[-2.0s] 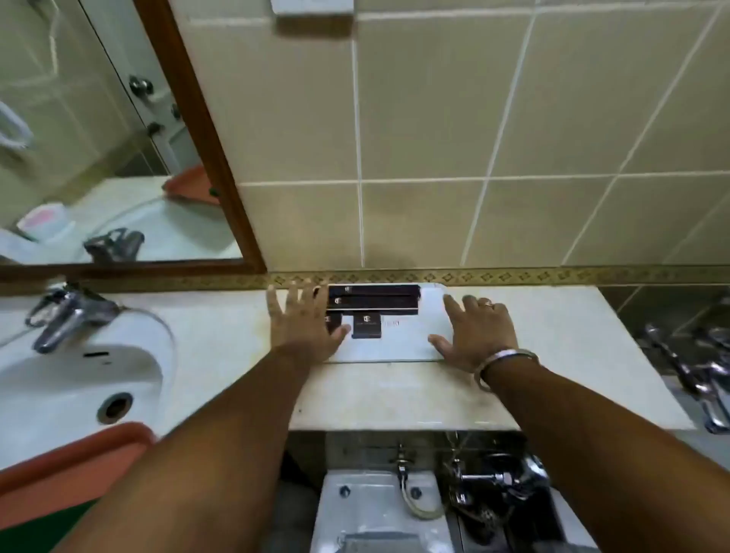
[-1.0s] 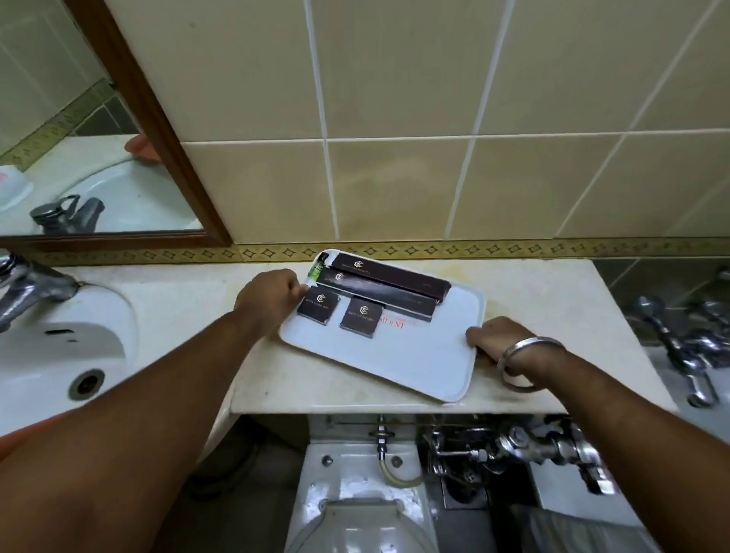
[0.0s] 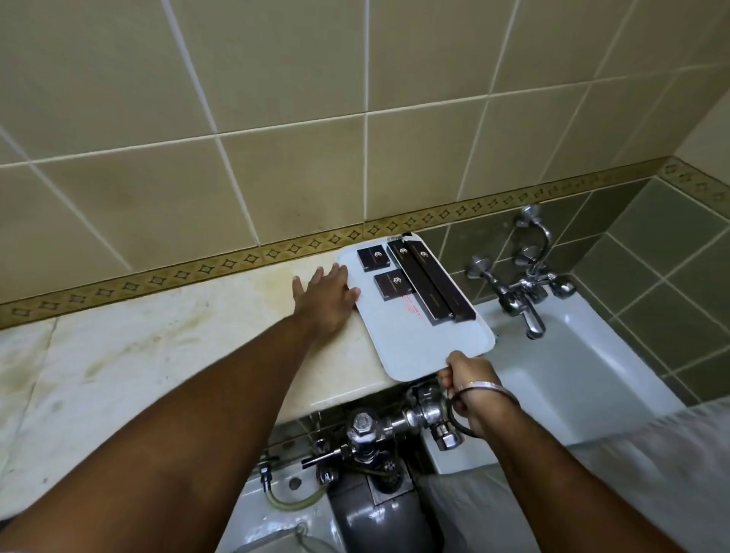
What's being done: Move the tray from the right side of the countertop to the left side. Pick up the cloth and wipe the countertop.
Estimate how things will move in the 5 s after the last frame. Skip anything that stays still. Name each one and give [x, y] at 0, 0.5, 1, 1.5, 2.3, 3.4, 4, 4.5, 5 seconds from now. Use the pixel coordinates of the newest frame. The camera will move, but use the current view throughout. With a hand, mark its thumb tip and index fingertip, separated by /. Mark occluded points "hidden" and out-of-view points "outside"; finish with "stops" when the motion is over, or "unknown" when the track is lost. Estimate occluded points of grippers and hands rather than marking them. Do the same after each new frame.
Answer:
white tray with toiletry boxes: [416, 308] [416, 305] [346, 264] stops
green cloth: hidden hidden outside outside [17, 503] [21, 413] [13, 436] [34, 367] [11, 459]
left hand: [355, 286]/[346, 272] [349, 321]/[334, 287] outside outside [19, 499]/[39, 482] outside outside outside outside
right hand: [450, 364]/[442, 376] [443, 361]/[428, 394] outside outside [134, 409]/[170, 382] [13, 424]/[15, 377] [8, 459]/outside [52, 362]/[47, 335] [63, 485]/[19, 479]

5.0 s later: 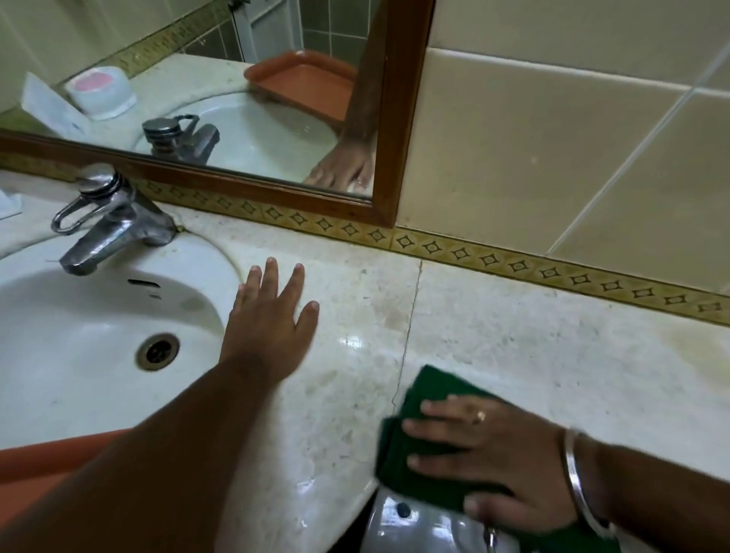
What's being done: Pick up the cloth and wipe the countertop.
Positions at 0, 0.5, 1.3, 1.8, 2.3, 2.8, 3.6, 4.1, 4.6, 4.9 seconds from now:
green cloth: [479, 462] [454, 463] [498, 354] [530, 399] [549, 431] [452, 458] outside outside outside [716, 489]
left hand: [311, 302]/[297, 264] [307, 300]/[296, 264] [306, 299]/[299, 264] [305, 298]/[300, 262] [308, 300]/[303, 262] [303, 299]/[297, 266] [594, 393]/[553, 328] [598, 390]/[559, 324] stops
right hand: [455, 492]/[407, 450] [430, 489]/[383, 447] [452, 334]/[435, 290] [489, 399]/[453, 343] [509, 451]/[466, 397] [419, 475]/[386, 413] outside outside [712, 379]/outside [658, 447]/[662, 386]

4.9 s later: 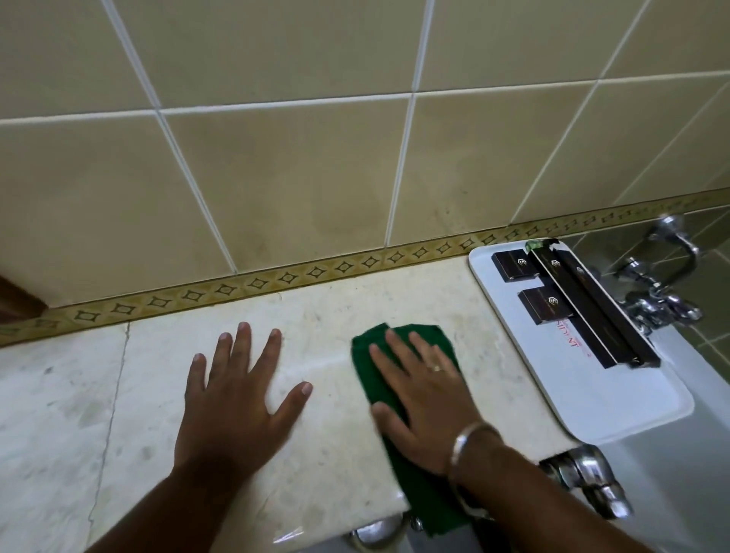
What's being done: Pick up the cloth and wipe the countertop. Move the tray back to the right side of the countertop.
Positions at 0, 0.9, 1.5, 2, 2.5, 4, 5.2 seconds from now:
white tray with toiletry boxes: [576, 336] [576, 336] [576, 336] [576, 336] [576, 336] [576, 336] [440, 393]
green cloth: [416, 416] [468, 417] [447, 413] [444, 398] [349, 373] outside outside
left hand: [303, 380]/[274, 329] [305, 381]/[276, 330] [305, 383]/[275, 329] [306, 383]/[275, 329] [286, 372]/[262, 320] [415, 377]/[388, 308] [296, 437]/[313, 476]
right hand: [371, 405]/[370, 346] [440, 404]/[420, 348] [412, 391]/[402, 338] [407, 382]/[399, 328] [411, 432]/[370, 393] [460, 412]/[452, 398] [556, 413]/[566, 447]

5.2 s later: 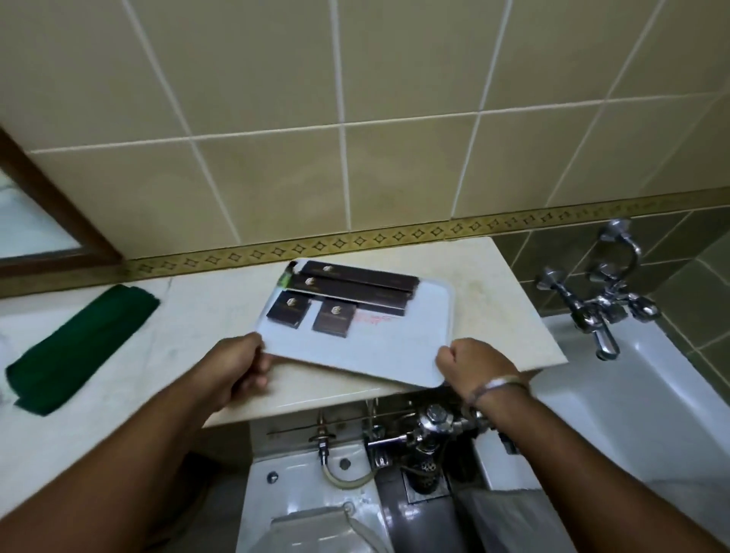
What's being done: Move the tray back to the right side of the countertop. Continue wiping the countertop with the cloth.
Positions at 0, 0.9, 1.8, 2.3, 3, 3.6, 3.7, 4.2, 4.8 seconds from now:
white tray with toiletry boxes: [357, 323] [263, 303] [257, 301] stops
green cloth: [82, 348] [82, 348] [88, 343] [254, 381] [489, 345] [495, 362] [487, 325] [481, 331] [503, 297]
left hand: [260, 344]/[264, 362] [188, 358]/[193, 360] [58, 371]/[25, 381] [193, 398]/[191, 401] [414, 388]/[387, 330] [412, 392]/[388, 336] [413, 388]/[389, 333] [413, 387]/[377, 327] [412, 388]/[371, 322]
right hand: [444, 346]/[450, 371] [351, 298]/[357, 303] [107, 315]/[132, 310] [306, 358]/[305, 357] [480, 369]/[453, 334] [485, 387]/[454, 358] [489, 339]/[469, 326] [466, 346]/[445, 317] [483, 295]/[473, 268]

